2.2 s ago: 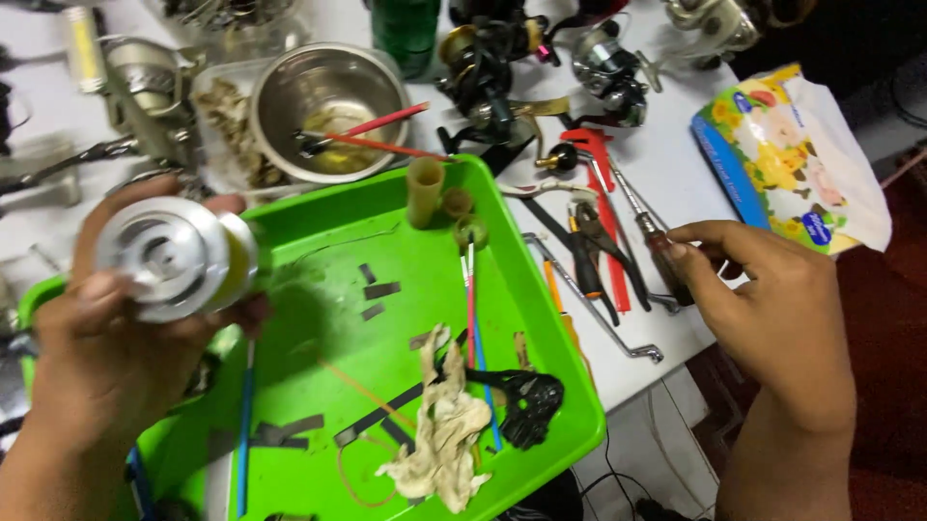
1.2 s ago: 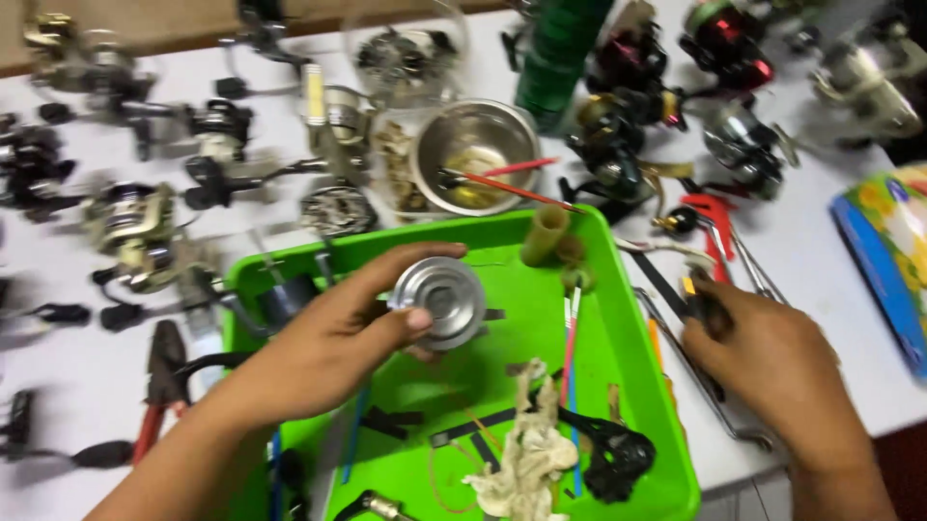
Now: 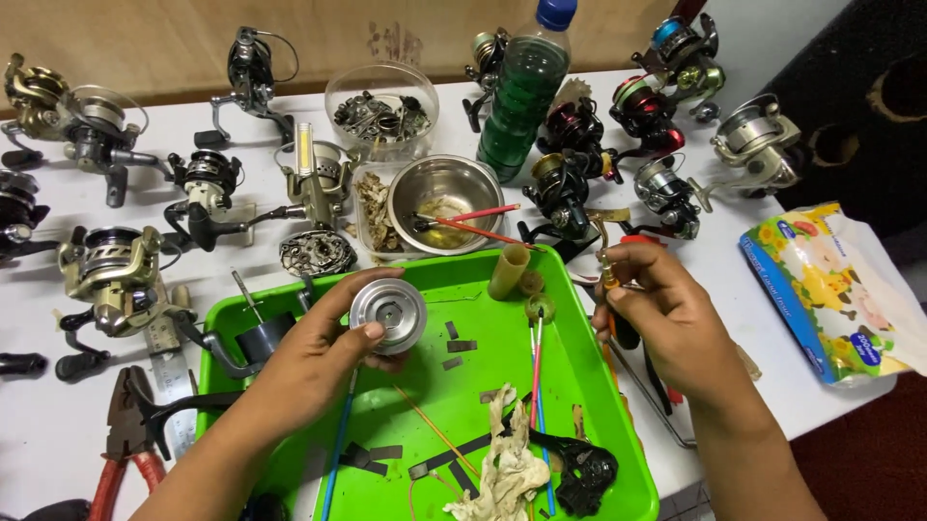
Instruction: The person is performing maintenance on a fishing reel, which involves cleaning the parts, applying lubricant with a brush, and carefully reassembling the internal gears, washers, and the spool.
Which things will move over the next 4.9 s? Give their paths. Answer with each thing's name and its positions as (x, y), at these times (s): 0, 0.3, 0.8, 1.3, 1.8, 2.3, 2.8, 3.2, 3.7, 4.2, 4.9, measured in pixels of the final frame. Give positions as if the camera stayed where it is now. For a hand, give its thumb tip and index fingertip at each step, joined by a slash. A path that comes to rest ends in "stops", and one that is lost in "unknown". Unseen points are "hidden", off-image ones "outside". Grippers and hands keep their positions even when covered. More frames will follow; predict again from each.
silver spool with yellow line: (388, 316) (388, 317) (388, 319) (387, 318) (391, 318) (390, 318) (391, 316) (390, 322) (390, 327) (389, 336) (393, 336)
black and orange screwdriver: (616, 301) (621, 316) (626, 319) (645, 312) (532, 460) (510, 487) (528, 366) (425, 324) (410, 330) (412, 335) (423, 333)
crumpled off-white rag: (504, 466) (504, 466) (504, 466) (504, 466) (497, 487) (483, 498) (445, 447) stops
left hand: (380, 322)/(400, 276) (378, 325)/(401, 278) (380, 327)/(400, 279) (378, 328)/(399, 279) (383, 327)/(405, 277) (385, 329)/(403, 278) (380, 324)/(404, 275) (373, 322)/(408, 283) (374, 322)/(411, 286) (379, 322)/(414, 298) (377, 336)/(407, 303)
right hand: (616, 290)/(602, 257) (617, 305)/(606, 259) (631, 296)/(613, 253) (635, 292)/(628, 237) (522, 478)/(503, 436) (503, 471)/(522, 473) (514, 385)/(494, 345) (433, 333)/(407, 316) (431, 335)/(404, 324) (430, 339)/(400, 323) (420, 341)/(400, 327)

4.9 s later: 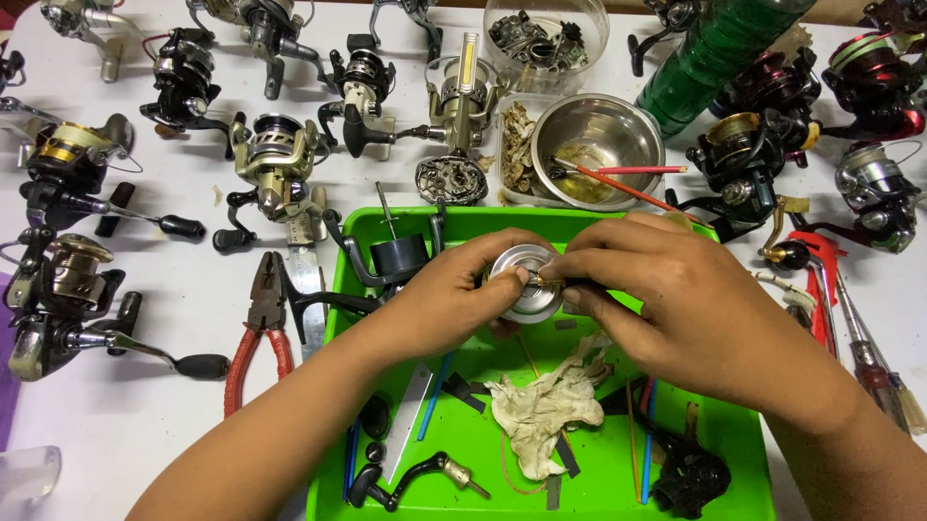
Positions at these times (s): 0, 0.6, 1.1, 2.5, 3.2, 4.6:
silver spool with yellow line: (527, 282) (529, 278) (542, 287) (489, 258) (478, 245) (463, 203)
black and orange screwdriver: (577, 288) (584, 283) (605, 273) outside (818, 370) (793, 390)
crumpled off-white rag: (545, 408) (545, 408) (545, 408) (545, 408) (545, 408) (601, 457)
left hand: (514, 279)/(546, 252) (522, 253)/(555, 254) (533, 269)/(571, 240) (489, 274)/(510, 230) (476, 269)/(503, 214) (505, 237)/(448, 130)
right hand: (571, 296)/(550, 276) (582, 294)/(560, 265) (623, 290)/(601, 268) outside (796, 378)/(809, 345) (658, 479)/(623, 450)

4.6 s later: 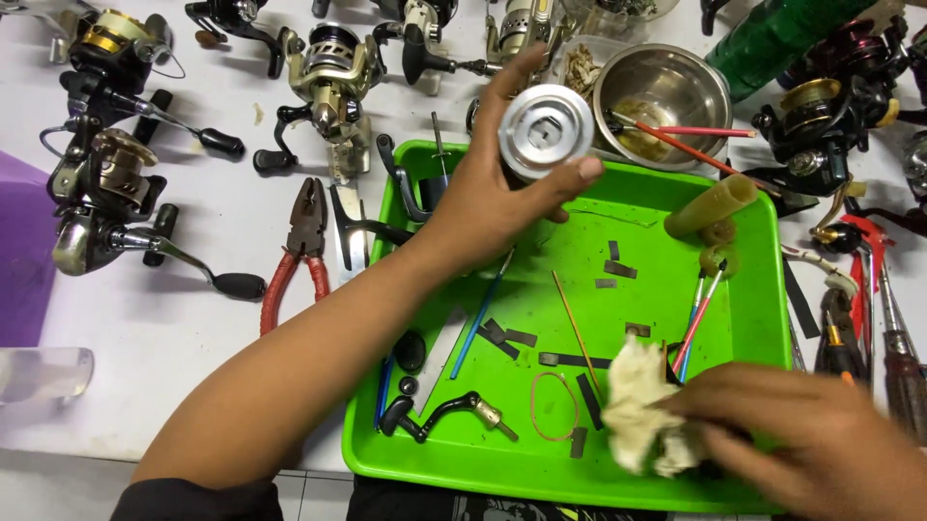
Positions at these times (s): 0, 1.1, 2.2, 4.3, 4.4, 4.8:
silver spool with yellow line: (546, 132) (516, 109) (581, 181) (684, 432) (666, 429) (469, 408)
crumpled off-white rag: (645, 410) (597, 424) (619, 423) stops
left hand: (590, 172)/(539, 50) (571, 146)/(510, 33) (605, 233)/(593, 90) (566, 153)/(566, 127) (571, 140)/(574, 126) (482, 85)/(423, 141)
right hand: (700, 435)/(665, 406) (619, 441)/(634, 436) (578, 237)/(623, 144) (721, 490)/(679, 411) (703, 477)/(653, 419) (509, 463)/(439, 420)

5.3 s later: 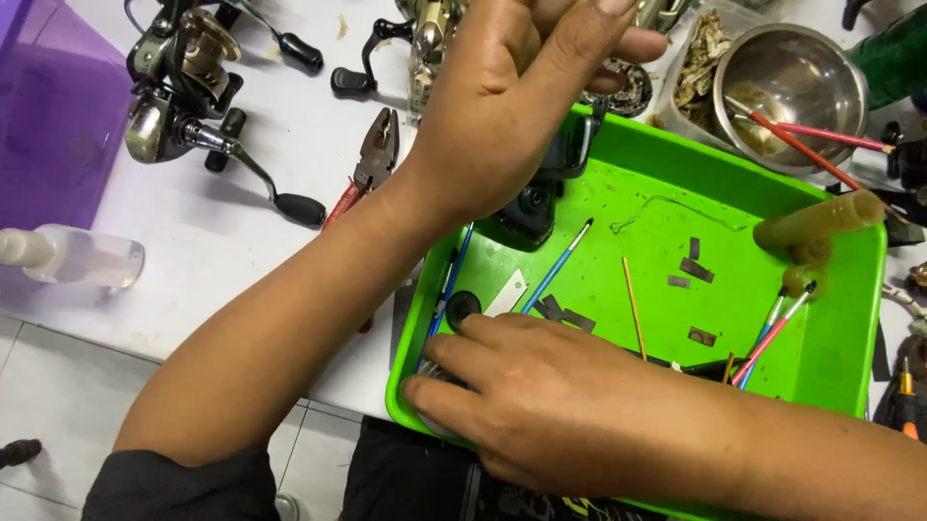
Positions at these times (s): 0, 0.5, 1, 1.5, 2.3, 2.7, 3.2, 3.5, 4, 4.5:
silver spool with yellow line: (437, 398) (485, 377) stops
black fishing reel body: (529, 195) (529, 195) (535, 181) (543, 187) (765, 205) (783, 249) (808, 219) (854, 161) (736, 159) (707, 135)
left hand: (615, 6)/(635, 3) outside (587, 11)/outside (519, 112)/(552, 57) (522, 85)/(527, 33) (497, 139)/(516, 74) (740, 50)/(736, 24) (820, 275)/outside (750, 220)/(782, 142) (734, 168)/(721, 127)
right hand: (475, 429)/(444, 400) (520, 370)/(489, 308) (569, 196)/(549, 132) (574, 189)/(564, 133) (796, 243)/(843, 182) (793, 271)/(832, 229) (835, 240)/(864, 204) (857, 195)/outside (874, 184)/(919, 119) (873, 172)/(915, 118)

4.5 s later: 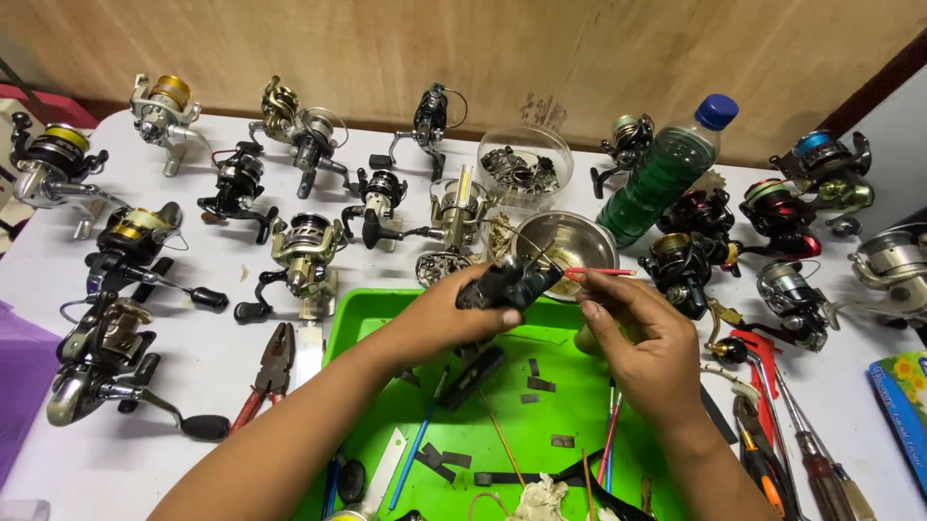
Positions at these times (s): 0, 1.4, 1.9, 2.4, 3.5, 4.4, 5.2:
black fishing reel body: (495, 304) (466, 272) (463, 269) (463, 279) (475, 283) (477, 293) (483, 295)
long orange paintbrush: (585, 289) (585, 289) (586, 283) (567, 269) (697, 191) (620, 224) (634, 231)
left hand: (516, 322)/(511, 293) (450, 248)/(498, 253) (462, 237)/(495, 269) (463, 241)/(493, 270) (474, 261)/(502, 267) (468, 252)/(516, 281) (475, 258)/(517, 287)
right hand: (581, 311)/(585, 278) (704, 277)/(713, 254) (589, 266)/(594, 263) (588, 263)/(601, 260) (624, 195)/(635, 182) (555, 222)/(563, 213) (564, 220)/(573, 217)

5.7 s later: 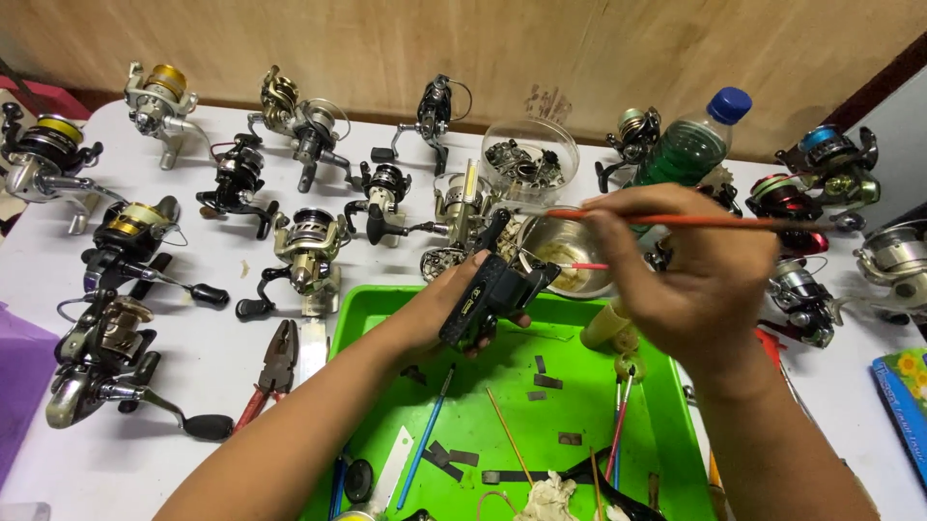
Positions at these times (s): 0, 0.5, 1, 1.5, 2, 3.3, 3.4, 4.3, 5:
long orange paintbrush: (681, 220) (605, 195) (603, 197) (692, 209) (649, 233) (664, 267) stops
left hand: (484, 255)/(520, 282) (488, 244)/(510, 303) (486, 244)/(515, 302) (485, 248)/(516, 287) (497, 252)/(514, 293) (499, 259)/(514, 296) (498, 258)/(515, 295) (499, 259)/(518, 293) (497, 260)/(516, 300)
right hand: (593, 213)/(604, 205) (595, 209)/(590, 200) (589, 212)/(590, 206) (605, 211)/(621, 199) (573, 231)/(585, 221) (579, 247)/(592, 243) stops

